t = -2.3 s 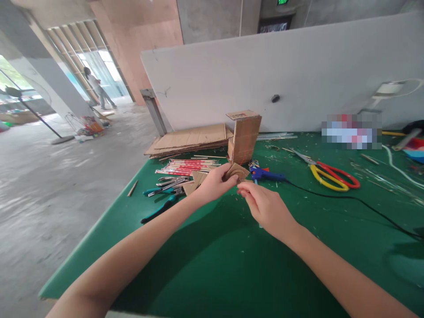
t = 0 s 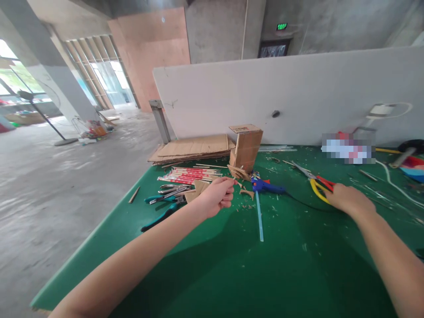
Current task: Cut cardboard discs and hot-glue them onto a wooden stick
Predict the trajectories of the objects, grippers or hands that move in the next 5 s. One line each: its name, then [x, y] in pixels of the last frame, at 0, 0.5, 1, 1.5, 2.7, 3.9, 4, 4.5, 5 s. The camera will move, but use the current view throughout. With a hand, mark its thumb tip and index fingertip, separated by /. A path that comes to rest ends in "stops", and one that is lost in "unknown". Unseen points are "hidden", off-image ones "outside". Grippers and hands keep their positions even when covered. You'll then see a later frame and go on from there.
cardboard discs on a wooden stick: [238, 174] [234, 164] [229, 165] [229, 167] [242, 158] [239, 158] [238, 158] [242, 163] [243, 160]
scissors with yellow and red handles: hidden [336, 166] [277, 184] [266, 190] [274, 189] [269, 198] stops
left hand: [236, 181]/[235, 184] [233, 171]/[231, 176] [230, 171]/[233, 174] [231, 172]/[231, 175] [244, 162]/[244, 165] [239, 163]/[241, 165] [240, 164]/[241, 166] [245, 169]/[241, 175] [243, 164]/[249, 168]

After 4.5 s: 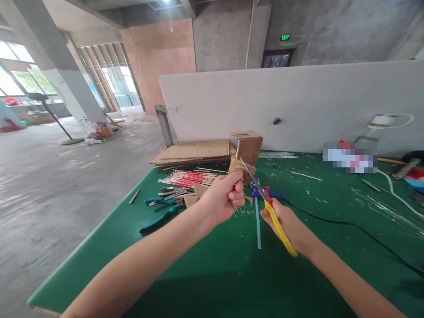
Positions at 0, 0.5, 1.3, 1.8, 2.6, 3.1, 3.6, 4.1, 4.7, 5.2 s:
cardboard discs on a wooden stick: [240, 169] [242, 166] [243, 167] [247, 165] [246, 169] [247, 171] [247, 170] [250, 173] [249, 171] [246, 174]
left hand: [244, 175]/[239, 181] [242, 170]/[247, 174] [243, 170]/[248, 176] [239, 159]/[237, 171] [247, 171]/[245, 169] [247, 171]/[245, 170] [246, 167]/[244, 169] [251, 171]/[248, 176] stops

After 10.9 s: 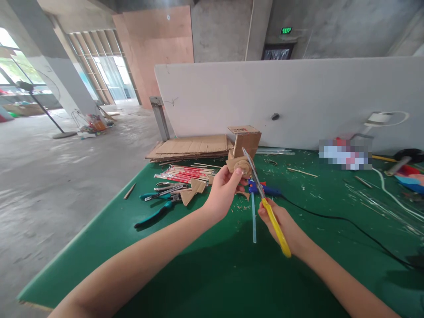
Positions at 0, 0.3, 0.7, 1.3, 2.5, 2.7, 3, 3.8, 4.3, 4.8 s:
left hand: [243, 168]/[243, 170] [244, 168]/[243, 172] [244, 168]/[242, 173] [245, 170]/[242, 175] [247, 170]/[247, 173] [247, 171]/[247, 173] [248, 170]/[251, 169] [241, 163]/[239, 163] [244, 165]/[241, 165] [244, 166]/[242, 165]
right hand: [257, 206]/[259, 213] [261, 209]/[260, 213] [259, 207]/[261, 217] [259, 208]/[257, 213] [263, 206]/[259, 211] [262, 210]/[260, 208] [261, 208]/[263, 211] [261, 209]/[261, 210] [260, 207]/[260, 216] [258, 206]/[265, 219]

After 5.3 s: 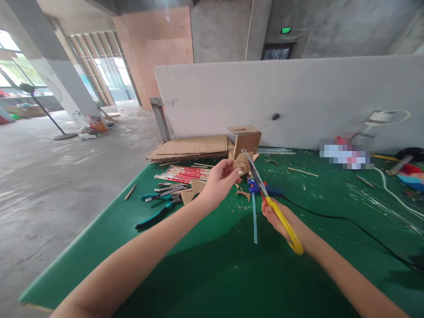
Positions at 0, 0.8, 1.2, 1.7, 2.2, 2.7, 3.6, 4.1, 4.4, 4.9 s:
right hand: [263, 205]/[261, 211] [259, 209]/[266, 218] [256, 206]/[263, 218] [261, 209]/[255, 216] [262, 212]/[253, 211] [261, 211]/[255, 208] [259, 207]/[259, 216] [262, 212]/[252, 213] [262, 207]/[258, 216] [263, 211]/[261, 218]

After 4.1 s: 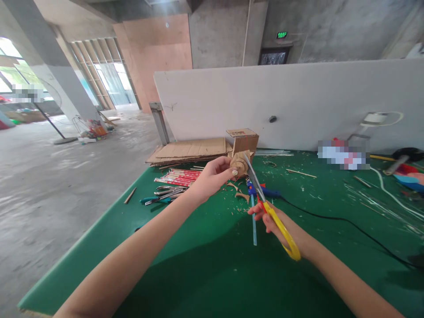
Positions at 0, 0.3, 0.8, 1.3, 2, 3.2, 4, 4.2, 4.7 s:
left hand: [241, 170]/[240, 168] [243, 172]/[241, 170] [243, 172]/[242, 171] [243, 171]/[243, 169] [242, 177]/[244, 176] [245, 172]/[246, 171] [237, 163]/[238, 158] [239, 165]/[239, 162] [244, 168]/[244, 169]
right hand: [260, 214]/[251, 215] [259, 209]/[257, 217] [261, 212]/[260, 220] [256, 211]/[260, 219] [260, 213]/[256, 213] [262, 208]/[261, 220] [260, 213]/[260, 220] [259, 213]/[257, 216] [257, 210]/[263, 218]

